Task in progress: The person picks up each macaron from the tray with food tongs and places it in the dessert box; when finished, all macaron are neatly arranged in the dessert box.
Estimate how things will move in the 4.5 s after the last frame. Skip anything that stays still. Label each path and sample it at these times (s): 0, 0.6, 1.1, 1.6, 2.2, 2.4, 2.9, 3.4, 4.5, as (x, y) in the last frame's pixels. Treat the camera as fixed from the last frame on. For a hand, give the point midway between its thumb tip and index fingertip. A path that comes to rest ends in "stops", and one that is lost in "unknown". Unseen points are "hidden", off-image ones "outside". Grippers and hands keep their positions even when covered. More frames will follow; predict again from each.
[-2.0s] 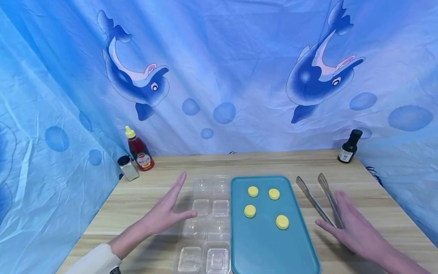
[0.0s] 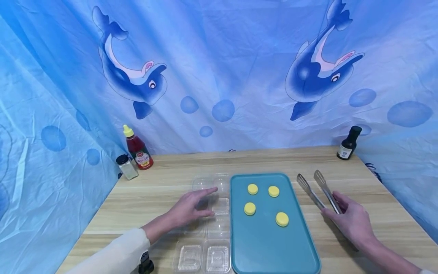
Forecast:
metal food tongs: (328, 206) (318, 200) (310, 201) (304, 206) (303, 206) (302, 207) (302, 206) (287, 197) (249, 203)
yellow macaron: (273, 191) (273, 191) (273, 191) (273, 191) (273, 191) (273, 192) (271, 191) (257, 185) (220, 198)
right hand: (329, 202) (320, 202) (309, 202) (302, 209) (301, 210) (301, 210) (301, 208) (287, 199) (245, 205)

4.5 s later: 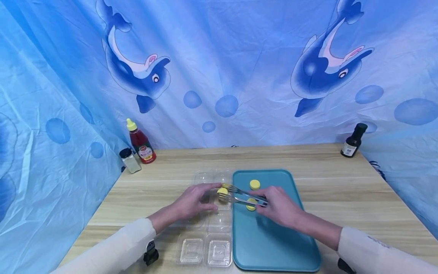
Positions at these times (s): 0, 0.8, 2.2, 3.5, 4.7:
metal food tongs: (252, 199) (250, 199) (246, 198) (283, 190) (283, 192)
right hand: (248, 202) (244, 202) (240, 201) (282, 193) (282, 195)

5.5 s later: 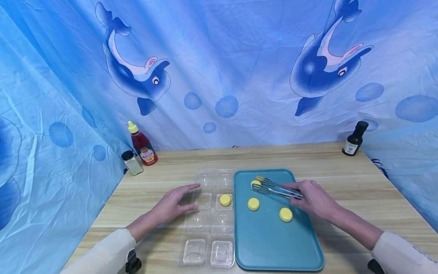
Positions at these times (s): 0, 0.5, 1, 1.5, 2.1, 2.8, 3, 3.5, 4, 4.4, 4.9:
metal food tongs: (284, 191) (283, 189) (272, 187) (250, 190) (229, 196) (226, 196) (226, 197) (227, 197) (239, 184) (263, 180) (282, 196)
yellow macaron: (256, 185) (254, 183) (242, 182) (220, 187) (201, 195) (201, 198) stops
right hand: (284, 193) (283, 191) (270, 189) (247, 192) (226, 198) (223, 198) (222, 199) (220, 200) (233, 186) (258, 182) (279, 198)

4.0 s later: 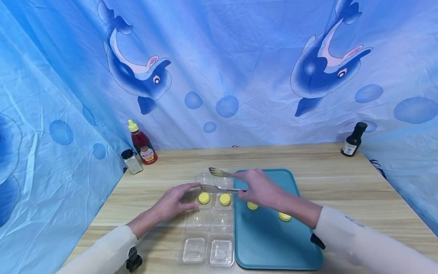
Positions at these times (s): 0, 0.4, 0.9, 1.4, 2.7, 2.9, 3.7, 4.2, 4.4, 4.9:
metal food tongs: (239, 183) (263, 180) (282, 195) (285, 205) (288, 210) (288, 209) (288, 207) (287, 207) (286, 208) (278, 220)
yellow macaron: (253, 205) (253, 205) (253, 205) (253, 205) (253, 203) (253, 203) (253, 201) (251, 200) (249, 202) (239, 216)
left hand: (195, 197) (195, 196) (195, 191) (206, 210) (214, 250) stops
right hand: (233, 185) (258, 181) (278, 197) (282, 208) (285, 213) (285, 213) (286, 211) (285, 211) (283, 213) (274, 226)

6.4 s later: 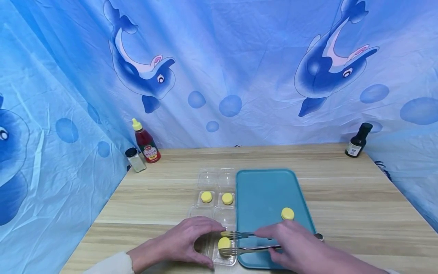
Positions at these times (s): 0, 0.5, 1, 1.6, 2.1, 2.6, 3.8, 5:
metal food tongs: (266, 242) (263, 243) (261, 243) (258, 242) (264, 238) (301, 216) (321, 220) (321, 219)
right hand: (257, 248) (254, 249) (253, 248) (250, 247) (257, 241) (295, 221) (321, 225) (321, 223)

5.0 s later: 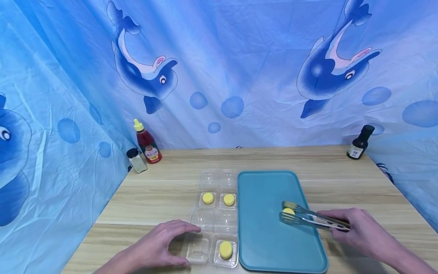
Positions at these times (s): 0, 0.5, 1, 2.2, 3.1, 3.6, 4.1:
metal food tongs: (323, 220) (317, 215) (294, 216) (238, 234) (226, 236) stops
yellow macaron: (288, 215) (281, 210) (258, 214) (204, 244) (195, 248) stops
right hand: (324, 224) (316, 220) (292, 222) (230, 237) (218, 241) stops

